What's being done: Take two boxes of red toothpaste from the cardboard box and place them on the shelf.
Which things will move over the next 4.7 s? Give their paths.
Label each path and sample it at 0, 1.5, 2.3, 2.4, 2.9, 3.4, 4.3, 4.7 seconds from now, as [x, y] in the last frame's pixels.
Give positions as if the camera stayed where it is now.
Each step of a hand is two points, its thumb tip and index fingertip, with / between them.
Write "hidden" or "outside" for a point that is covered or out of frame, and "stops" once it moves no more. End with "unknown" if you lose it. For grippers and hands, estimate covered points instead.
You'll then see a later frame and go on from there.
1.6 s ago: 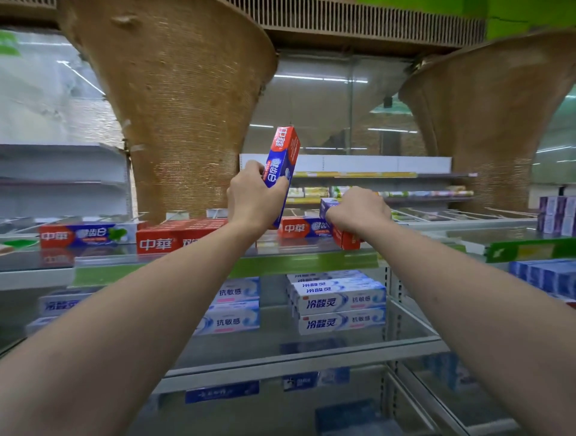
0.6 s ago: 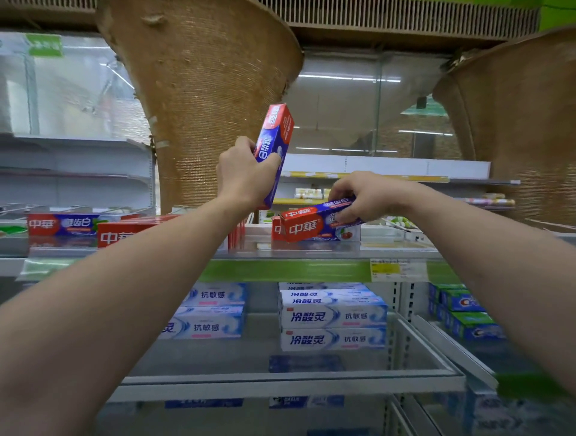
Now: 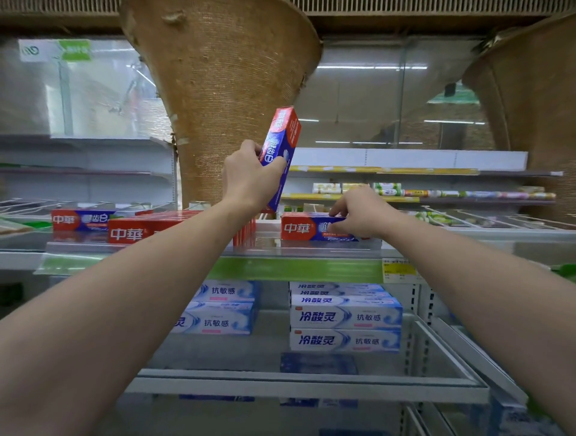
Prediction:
red and blue toothpaste box: [279, 157] [340, 186] [308, 202] [309, 202] [332, 230] [335, 230] stops
left hand: [282, 152]/[263, 152] [352, 205]/[335, 187] [306, 202]/[288, 158] [306, 203]/[287, 164] [334, 237]/[299, 220] [340, 237]/[306, 221] [305, 182]/[280, 171] [198, 178]/[175, 160]
right hand: [326, 226]/[330, 210] [384, 185]/[391, 191] [375, 187]/[380, 196] [376, 185]/[382, 196] [384, 187]/[387, 199] [376, 188]/[380, 205] [327, 191]/[332, 198] [227, 180]/[229, 172]

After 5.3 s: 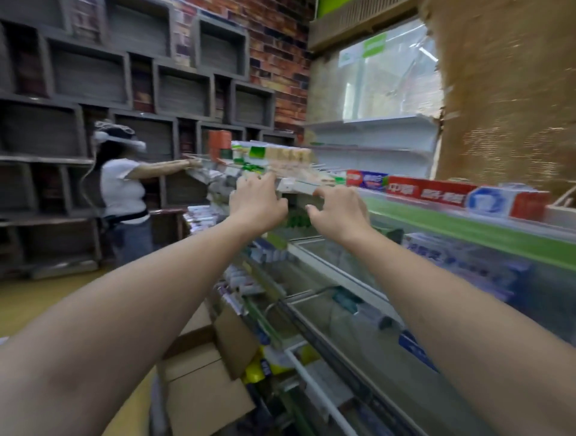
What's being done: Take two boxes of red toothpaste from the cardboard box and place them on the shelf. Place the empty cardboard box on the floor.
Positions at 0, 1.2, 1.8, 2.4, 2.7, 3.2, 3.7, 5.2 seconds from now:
open cardboard box: [200, 369] [200, 369] [197, 362] [188, 361] [155, 353] [66, 333] [32, 301] [67, 228]
left hand: [285, 196]/[273, 183] [168, 318]/[157, 317] [168, 352]/[151, 353] [155, 355]/[147, 353] [119, 349]/[113, 348] [17, 329]/[12, 327] outside [47, 216]/[50, 218]
right hand: [308, 203]/[313, 195] [208, 316]/[216, 314] [229, 331]/[243, 318] [213, 324]/[214, 321] [182, 316]/[182, 313] [94, 299]/[98, 294] [59, 273]/[64, 270] [84, 217]/[87, 217]

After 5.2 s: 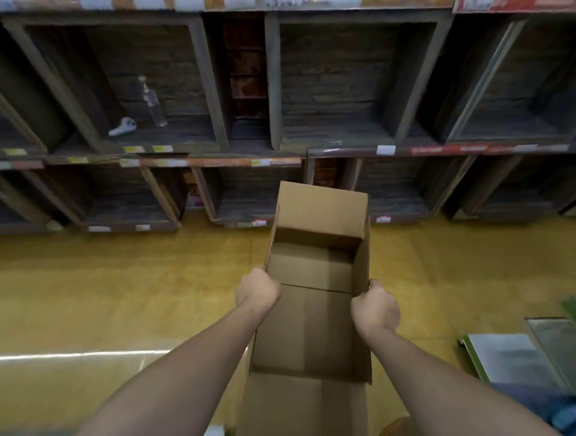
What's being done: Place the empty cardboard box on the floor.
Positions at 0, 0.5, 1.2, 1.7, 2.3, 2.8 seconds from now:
open cardboard box: [311, 306] [392, 207] [503, 182] [542, 186] [548, 213] [509, 249]
left hand: [266, 282]/[269, 271] [366, 176]/[368, 173] [494, 149]/[493, 150] [540, 155]/[541, 153] [540, 186]/[539, 187] [500, 227]/[503, 228]
right hand: [366, 297]/[368, 285] [440, 212]/[445, 208] [548, 190]/[554, 193] outside outside [535, 262]/[540, 265]

